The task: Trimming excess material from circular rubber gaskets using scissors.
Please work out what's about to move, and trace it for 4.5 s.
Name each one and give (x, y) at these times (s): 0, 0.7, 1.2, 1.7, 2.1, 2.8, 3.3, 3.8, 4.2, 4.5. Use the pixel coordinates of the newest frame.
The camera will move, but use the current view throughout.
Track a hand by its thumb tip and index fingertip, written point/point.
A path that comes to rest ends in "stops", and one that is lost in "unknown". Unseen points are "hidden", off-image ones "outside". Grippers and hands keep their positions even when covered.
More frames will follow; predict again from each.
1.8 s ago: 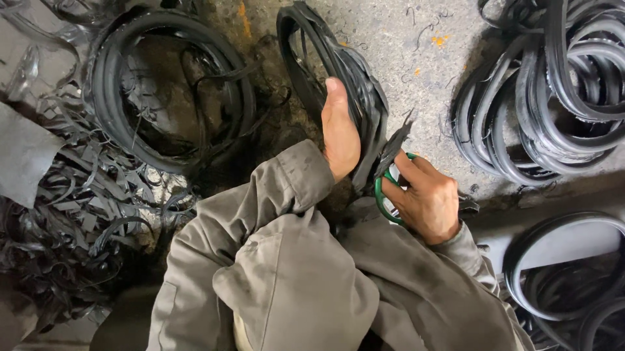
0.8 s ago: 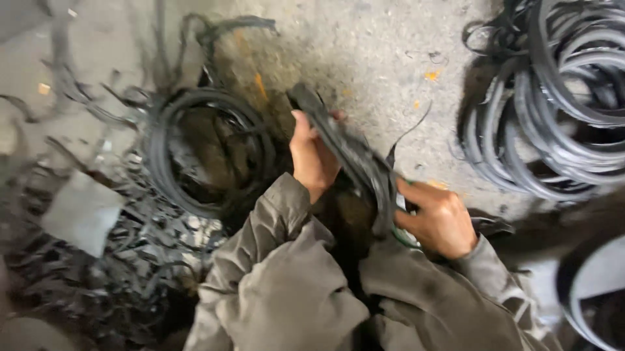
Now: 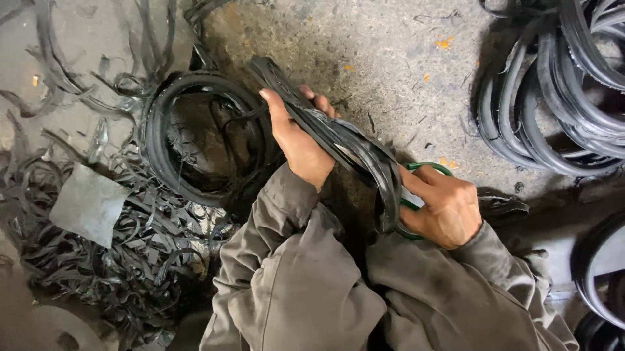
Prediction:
black rubber gasket ring: (332, 137) (329, 132) (334, 127) (335, 131) (345, 117) (343, 126) (343, 118) (348, 116) (352, 120) (351, 125)
green-handled scissors: (402, 193) (392, 187) (389, 181) (423, 169) (507, 162) (488, 156) (405, 175) (403, 177) (400, 179) (428, 161)
left hand: (260, 93)/(307, 97) (281, 101)/(326, 105) (293, 103)/(335, 103) (297, 102)/(342, 113) (299, 88)/(346, 103) (308, 99)/(345, 104) (334, 127)/(356, 108) (356, 141)/(375, 123) (363, 150)/(379, 133) (348, 138)/(365, 100)
right hand: (402, 205)/(395, 165) (391, 204)/(383, 193) (388, 196)/(383, 191) (452, 179)/(412, 169) (553, 173)/(484, 142) (509, 158)/(458, 134) (398, 200)/(407, 156) (389, 198)/(404, 155) (387, 198)/(398, 153) (409, 178)/(432, 138)

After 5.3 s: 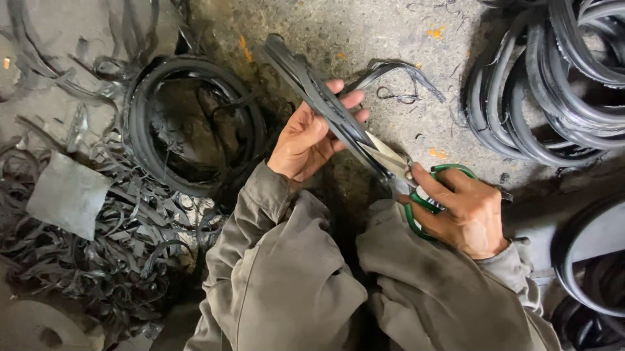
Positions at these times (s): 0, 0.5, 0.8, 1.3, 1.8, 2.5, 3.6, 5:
black rubber gasket ring: (330, 109) (341, 107) (343, 108) (346, 107) (349, 105) (336, 114) (335, 124) (330, 127)
green-handled scissors: (410, 178) (410, 175) (409, 171) (411, 170) (413, 169) (404, 175) (416, 182) (422, 190)
left hand: (320, 120)/(337, 84) (337, 127)/(355, 90) (342, 127)/(360, 91) (352, 131)/(369, 97) (362, 139)/(377, 104) (322, 115)/(341, 85) (331, 140)/(349, 111) (338, 134)/(334, 107)
right hand: (408, 200)/(414, 166) (401, 194)/(411, 162) (401, 192)/(411, 159) (404, 191)/(414, 156) (403, 187)/(414, 153) (397, 192)/(404, 160) (410, 201)/(413, 165) (421, 210)/(420, 176)

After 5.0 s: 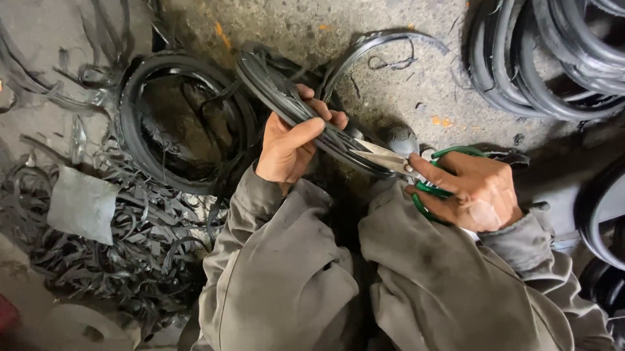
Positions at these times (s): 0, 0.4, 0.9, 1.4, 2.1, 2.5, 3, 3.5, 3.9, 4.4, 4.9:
black rubber gasket ring: (308, 115) (312, 115) (321, 117) (324, 112) (329, 109) (327, 106) (327, 107) (326, 108) (329, 105) (329, 108) (333, 109)
left hand: (316, 122)/(310, 93) (340, 122)/(332, 117) (303, 116)/(349, 100) (304, 114)/(340, 100) (316, 120)/(342, 108) (316, 120)/(344, 100) (317, 119)/(343, 100) (327, 123)/(355, 100) (330, 125)/(356, 101) (330, 124)/(349, 110) (346, 134)/(367, 112)
right hand: (416, 191)/(410, 157) (402, 185)/(400, 148) (415, 188)/(405, 152) (419, 196)/(413, 154) (410, 183)/(410, 144) (404, 183)/(407, 145) (405, 185)/(409, 144) stops

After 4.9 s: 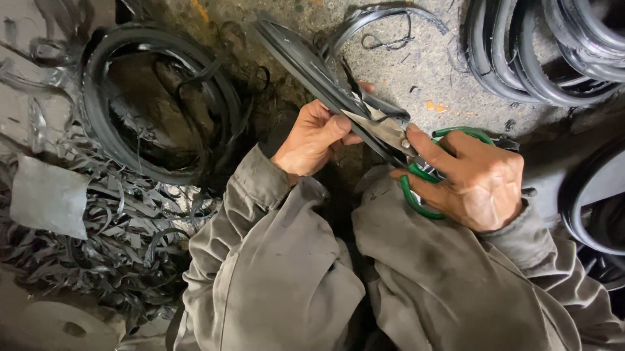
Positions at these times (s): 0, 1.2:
black rubber gasket ring: (329, 93) (271, 77)
green-handled scissors: (410, 150) (359, 142)
left hand: (343, 120)/(365, 96) (207, 57)/(271, 44)
right hand: (400, 175)/(410, 127) (353, 169)/(356, 118)

